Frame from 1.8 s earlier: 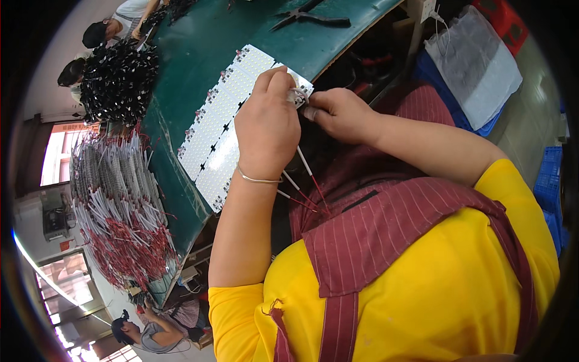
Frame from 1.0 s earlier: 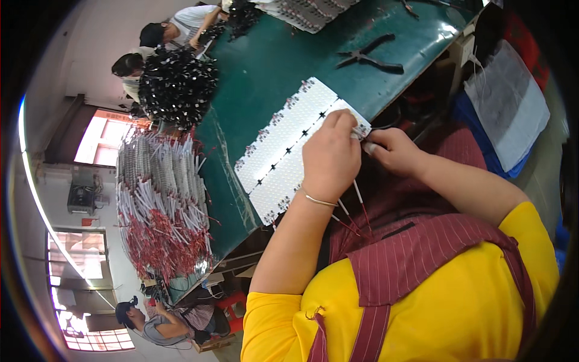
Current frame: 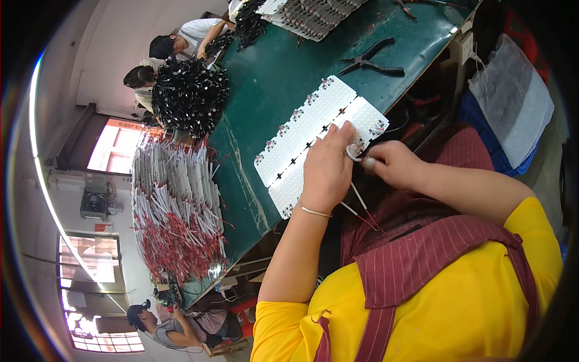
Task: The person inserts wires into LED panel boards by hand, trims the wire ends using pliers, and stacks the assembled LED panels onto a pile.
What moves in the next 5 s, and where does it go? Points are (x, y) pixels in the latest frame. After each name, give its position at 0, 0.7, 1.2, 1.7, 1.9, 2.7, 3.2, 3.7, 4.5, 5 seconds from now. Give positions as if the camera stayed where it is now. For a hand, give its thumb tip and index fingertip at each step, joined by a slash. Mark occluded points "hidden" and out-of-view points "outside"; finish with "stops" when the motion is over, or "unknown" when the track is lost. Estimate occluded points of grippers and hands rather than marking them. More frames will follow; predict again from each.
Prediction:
white LED panel board with wires: (315, 141) (316, 141) (316, 135) (322, 129) stops
left hand: (352, 150)/(358, 131) (352, 154)/(357, 133) (347, 182)/(343, 147) (336, 150)/(337, 132) (338, 149)/(341, 133) (330, 164)/(332, 138) (345, 192)/(333, 156) (324, 169)/(323, 148) (304, 200)/(313, 171) (312, 197)/(317, 170)
right hand: (363, 164)/(367, 167) (368, 167)/(369, 168) (360, 216)/(359, 217) (355, 159)/(356, 162) (360, 156)/(360, 159) (363, 162)/(370, 177) (352, 233)/(364, 237) (341, 177)/(338, 173) (335, 206)/(341, 217) (327, 217)/(328, 225)

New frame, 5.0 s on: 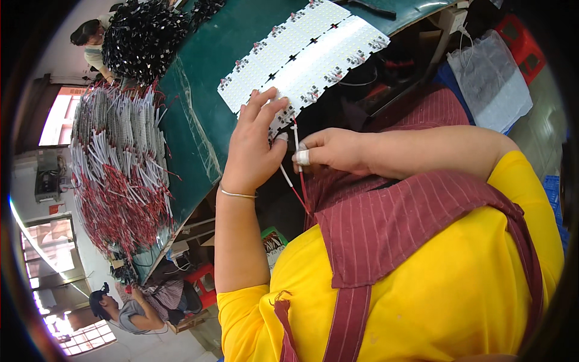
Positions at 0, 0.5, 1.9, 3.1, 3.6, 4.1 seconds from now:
left hand: (276, 136)/(284, 102) (279, 115)/(277, 98) (261, 146)/(265, 119) (265, 151)/(263, 117) stops
right hand: (293, 160)/(293, 170) (293, 129)/(299, 133) (275, 164)/(281, 167) (344, 22)/(344, 7) (356, 17)/outside (373, 14)/outside

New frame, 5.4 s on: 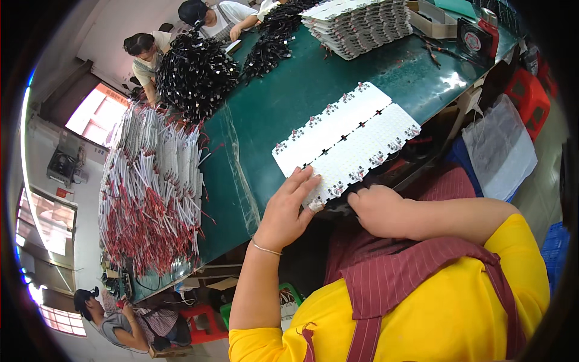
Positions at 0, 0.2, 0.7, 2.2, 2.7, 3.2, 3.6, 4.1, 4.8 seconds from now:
white LED panel board with wires: (345, 138) (343, 138) (340, 143) (337, 147) (337, 148) (335, 147) (335, 149) (333, 149) (329, 156)
black-handled pliers: (344, 205) (346, 202) (371, 197) (383, 199) (377, 193) (390, 195) (395, 185) (422, 177) (421, 180)
left hand: (312, 207)/(317, 178) (320, 211)/(317, 177) (330, 196)/(327, 166) (342, 186)/(339, 161) (342, 190)/(339, 162) (343, 200)/(337, 162) (362, 176)/(350, 149) (364, 174)/(351, 146) (378, 180)/(360, 143)
right hand: (364, 217)/(359, 203) (363, 210)/(359, 201) (382, 204)/(377, 188) (392, 206)/(389, 196) (389, 203)/(385, 193) (399, 200)/(395, 186) (405, 195)/(403, 185) (422, 189)/(423, 171) (422, 195)/(423, 180)

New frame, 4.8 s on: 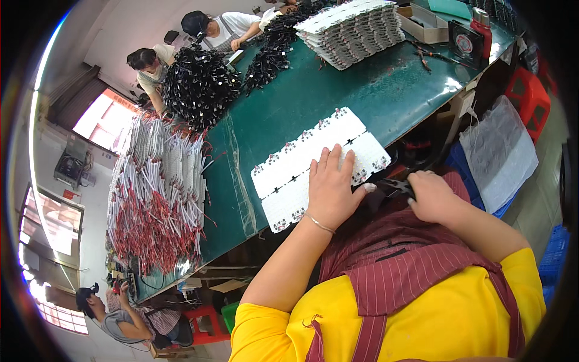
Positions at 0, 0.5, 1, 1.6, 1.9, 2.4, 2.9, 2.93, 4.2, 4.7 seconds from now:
white LED panel board with wires: (318, 164) (317, 167) (314, 164) (266, 68) (319, 138) (313, 142) (311, 126) (306, 120) (342, 9) (341, 9)
black-handled pliers: (401, 187) (400, 182) (420, 196) (417, 197) (417, 198) (381, 131) (382, 84) (386, 80) stops
left hand: (366, 186)/(348, 152) (376, 171)/(361, 143) (325, 209)/(327, 168) (253, 136)/(265, 99) (326, 185)/(319, 154) (262, 189)/(260, 195) (249, 180)/(246, 174) (243, 176)/(240, 170) (302, 28)/(301, 26) (305, 28)/(293, 20)
right hand: (412, 201)/(413, 186) (412, 192)/(411, 183) (420, 199)/(423, 187) (419, 202)/(423, 193) (417, 204)/(421, 192) (381, 145)/(385, 122) (382, 102)/(391, 92) (386, 99)/(395, 89) (390, 102)/(394, 86) (392, 100)/(397, 84)

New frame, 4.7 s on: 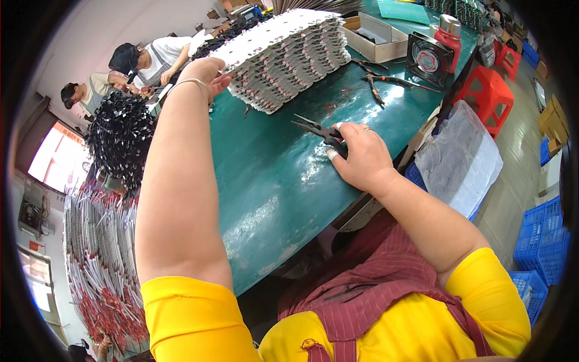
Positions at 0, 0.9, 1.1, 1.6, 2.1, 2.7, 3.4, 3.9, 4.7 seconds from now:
black-handled pliers: (328, 135) (336, 124) (330, 125) (325, 133) (331, 131) (344, 143) stops
white LED panel board with wires: hidden hidden (66, 234) (67, 225) (116, 245) (232, 238) (244, 251) stops
left hand: (222, 66)/(211, 56) (78, 211)/(79, 206) (68, 239)/(62, 237) (61, 238)/(62, 243) (171, 209)/(163, 210) (254, 226)/(257, 205) (311, 259)/(302, 226) (290, 233)/(296, 211) (284, 265)/(287, 237)
right hand: (333, 151)/(338, 130) (342, 136)/(344, 112) (339, 136)/(342, 114) (329, 146)/(335, 128) (334, 141)/(332, 131) (300, 232)/(294, 241) (330, 289)/(332, 290) (308, 236)/(312, 236) (296, 287)/(290, 284)

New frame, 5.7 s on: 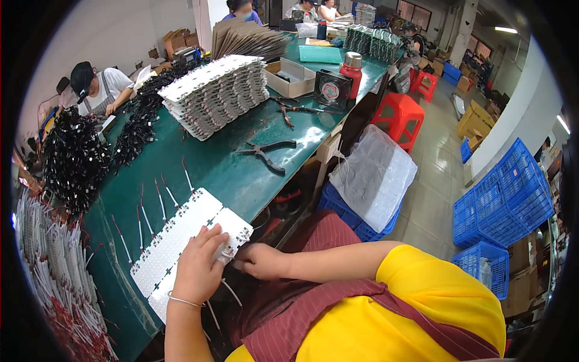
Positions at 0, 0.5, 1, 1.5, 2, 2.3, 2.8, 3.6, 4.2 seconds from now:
white LED panel board with wires: (189, 251) (192, 249) (197, 239) (198, 243) (198, 243) (199, 243) (202, 237) stops
left hand: (216, 259)/(224, 238) (214, 284)/(216, 254) (213, 258)/(218, 235) (212, 254)/(218, 238) (212, 256)/(219, 238) (203, 270)/(215, 243) (226, 272)/(221, 244) (215, 260)/(222, 241) (211, 283)/(208, 257)
right hand: (234, 264)/(230, 260) (234, 293)/(232, 301) (234, 266)/(236, 266) (228, 268)/(233, 273) (228, 268)/(230, 271) (234, 273)/(239, 276) (243, 321)/(248, 326) (229, 272)/(240, 279) (231, 321)/(240, 324)

